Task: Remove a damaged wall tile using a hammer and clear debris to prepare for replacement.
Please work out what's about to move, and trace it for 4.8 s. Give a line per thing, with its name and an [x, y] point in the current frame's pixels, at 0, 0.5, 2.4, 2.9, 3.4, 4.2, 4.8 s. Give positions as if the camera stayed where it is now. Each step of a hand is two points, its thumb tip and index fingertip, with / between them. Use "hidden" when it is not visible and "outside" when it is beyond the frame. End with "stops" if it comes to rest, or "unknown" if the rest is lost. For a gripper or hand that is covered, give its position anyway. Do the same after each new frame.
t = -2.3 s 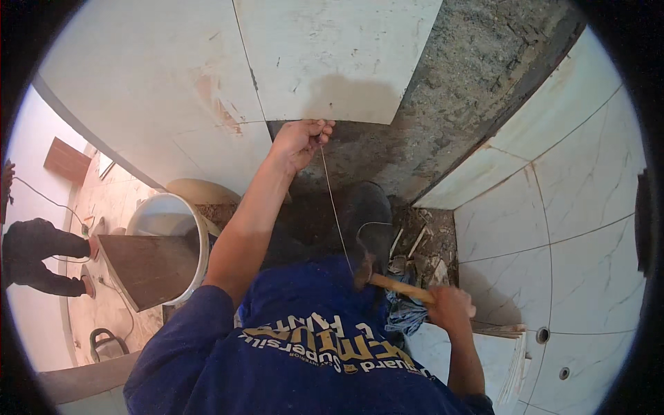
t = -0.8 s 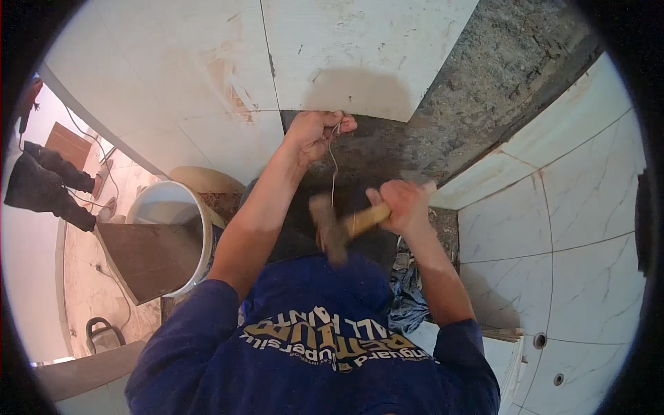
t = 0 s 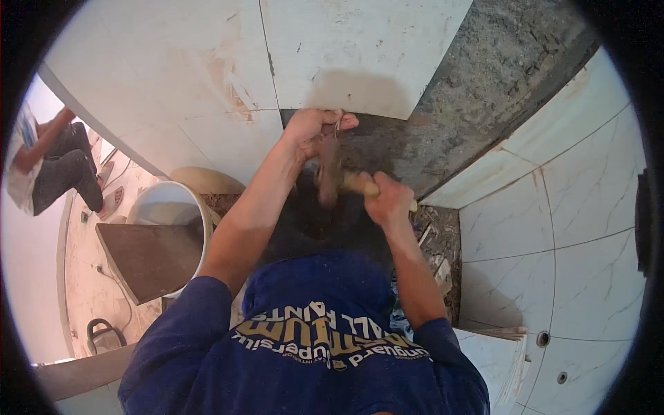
steel hammer with yellow wooden handle: [356, 184] [357, 174] [419, 264] [405, 279] [405, 279] hidden hidden
black rubber mallet with wooden handle: hidden hidden [378, 333] [378, 333] [377, 344] [549, 134] [524, 39]
white string tied to a nail: [338, 127] [339, 124] hidden [372, 167] stops
right hand: [364, 176]/[375, 185] [362, 173]/[374, 184] [415, 280]/[423, 282] [429, 286]/[440, 287] [365, 330]/[374, 317] [521, 166]/[505, 157] [519, 47]/[498, 55]

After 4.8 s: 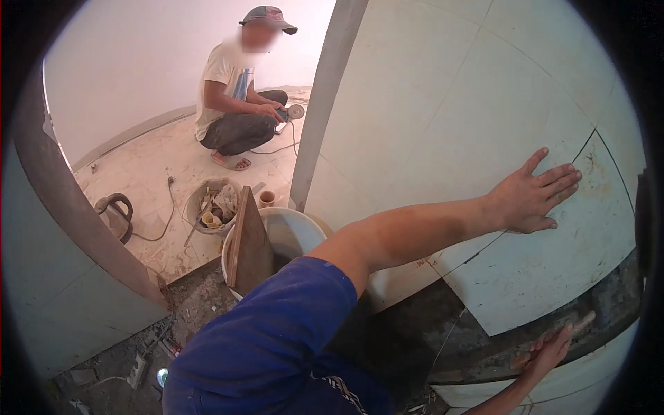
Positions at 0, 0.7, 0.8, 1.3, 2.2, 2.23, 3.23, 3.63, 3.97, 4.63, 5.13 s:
black rubber mallet with wooden handle: [579, 326] [597, 290] [587, 264] [591, 247] [606, 260] [600, 252] [609, 311] [609, 308] [608, 320] [612, 291] [587, 200]
left hand: [554, 224]/[574, 186] [556, 239]/[575, 200] [555, 239]/[574, 198] [557, 240]/[573, 194] unknown
right hand: [574, 329]/[561, 327] [583, 284]/[584, 278] [581, 264]/[580, 261] [584, 248]/[575, 254] [594, 256]/[580, 254] [589, 250]/[576, 252] [602, 325]/[589, 311] [601, 316]/[588, 306] [600, 327]/[587, 317] [589, 283]/[581, 273] [569, 221]/[563, 222]

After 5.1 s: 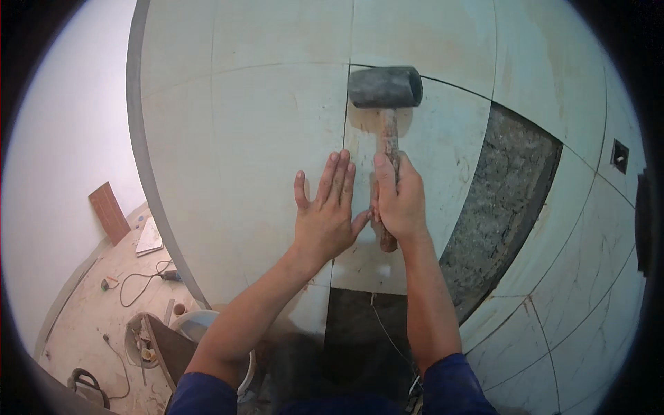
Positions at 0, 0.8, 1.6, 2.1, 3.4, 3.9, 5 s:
black rubber mallet with wooden handle: [388, 130] [466, 288] [409, 336] [468, 285] [518, 245] [505, 328] [395, 327]
left hand: [366, 211]/[348, 165] [326, 284]/[333, 236] [333, 290]/[331, 249] [371, 236]/[369, 189] [366, 156]/[348, 112] [331, 258]/[335, 230] [344, 283]/[351, 281]
right hand: [384, 163]/[385, 167] [465, 295]/[447, 302] [413, 333]/[402, 339] [466, 299]/[447, 305] [514, 258]/[499, 268] [496, 331]/[487, 334] [398, 331]/[390, 335]

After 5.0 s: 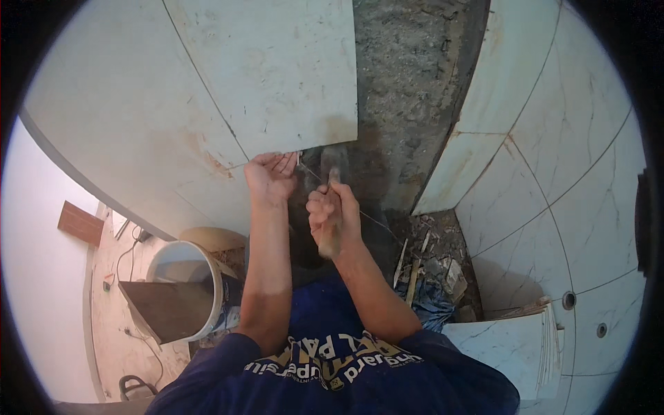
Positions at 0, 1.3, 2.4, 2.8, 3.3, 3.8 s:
steel hammer with yellow wooden handle: [413, 280] [413, 280] [440, 273] [444, 271] [425, 262] [331, 191]
black rubber mallet with wooden handle: [333, 185] [394, 227] hidden hidden hidden hidden
white string tied to a nail: [316, 178] [316, 178] [316, 178] [316, 178] [332, 195] [311, 181]
left hand: [267, 155]/[279, 150] [257, 160]/[283, 154] [269, 148]/[290, 150] [163, 88]/[204, 66] [286, 159]/[310, 149] [265, 153]/[308, 148]
right hand: [339, 188]/[329, 196] [390, 237]/[389, 243] [420, 285]/[427, 277] [441, 284]/[449, 279] [430, 271]/[437, 270] [340, 228]/[348, 219]

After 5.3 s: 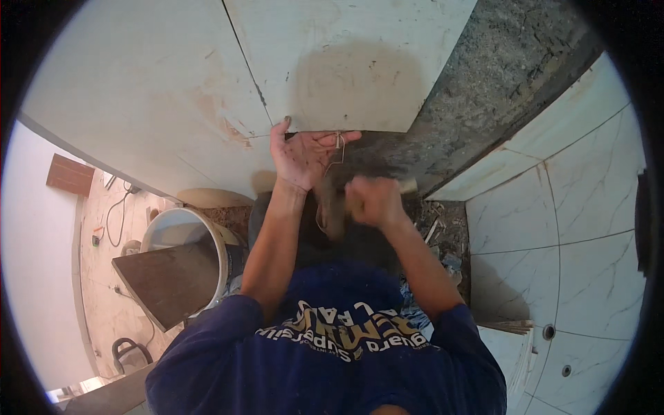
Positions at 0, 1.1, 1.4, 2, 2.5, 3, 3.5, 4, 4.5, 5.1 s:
steel hammer with yellow wooden handle: [360, 197] [419, 272] [396, 271] [393, 270] [396, 284] [370, 322] stops
grey-blue rag: [415, 313] [415, 313] [415, 313] [415, 313] [415, 313] [415, 313] [415, 313] [415, 313] [415, 313] [412, 288]
white string tied to a nail: [337, 161] [425, 191] [423, 240] [423, 240] [423, 240] [412, 260] [353, 312] stops
left hand: [284, 117]/[345, 120] [286, 117]/[339, 124] [312, 161]/[337, 167] [250, 198]/[243, 191] [307, 235]/[307, 219] [367, 251]/[367, 238] [315, 167]/[331, 155] [307, 162]/[323, 156] [306, 157]/[314, 148] [314, 161]/[326, 150]
right hand: [350, 195]/[360, 193] [413, 281]/[421, 276] [386, 282]/[394, 278] [385, 276]/[389, 273] [400, 279]/[404, 277] [433, 299]/[432, 303] [409, 289]/[414, 287] [405, 302]/[412, 298] [385, 289]/[390, 287] [402, 285]/[408, 298]

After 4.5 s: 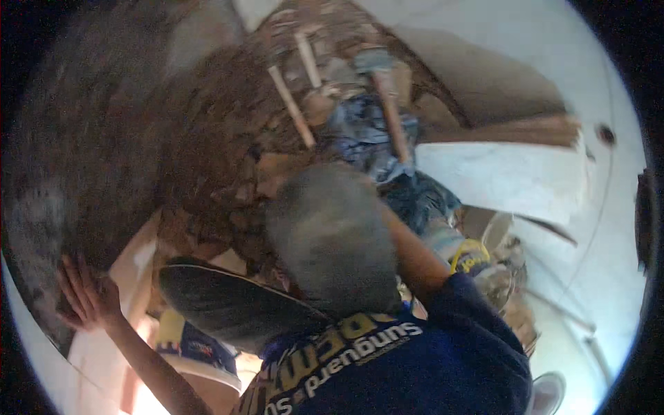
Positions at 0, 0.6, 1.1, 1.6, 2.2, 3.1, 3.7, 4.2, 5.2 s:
grey-blue rag: [368, 135] [360, 143] [255, 113] [277, 101] stops
teal blue cloth: [420, 201] [420, 201] [420, 201] [416, 190] [411, 116] [380, 134] [273, 379] [353, 391] [371, 273]
left hand: [87, 267]/[77, 251] [91, 263]/[76, 243] [87, 259]/[75, 237] [112, 279]/[91, 256] [103, 236]/[81, 217] [126, 242]/[96, 213] [229, 357]/[217, 333] [269, 362]/[252, 341] [293, 153]/[292, 109]
right hand: [329, 176]/[333, 164] [343, 153]/[365, 154] [276, 160]/[296, 138] [381, 185]/[396, 183] [418, 118]/[427, 124] [379, 141]/[383, 123] [312, 393]/[295, 353] [393, 378]/[398, 339] [375, 273]/[379, 259]

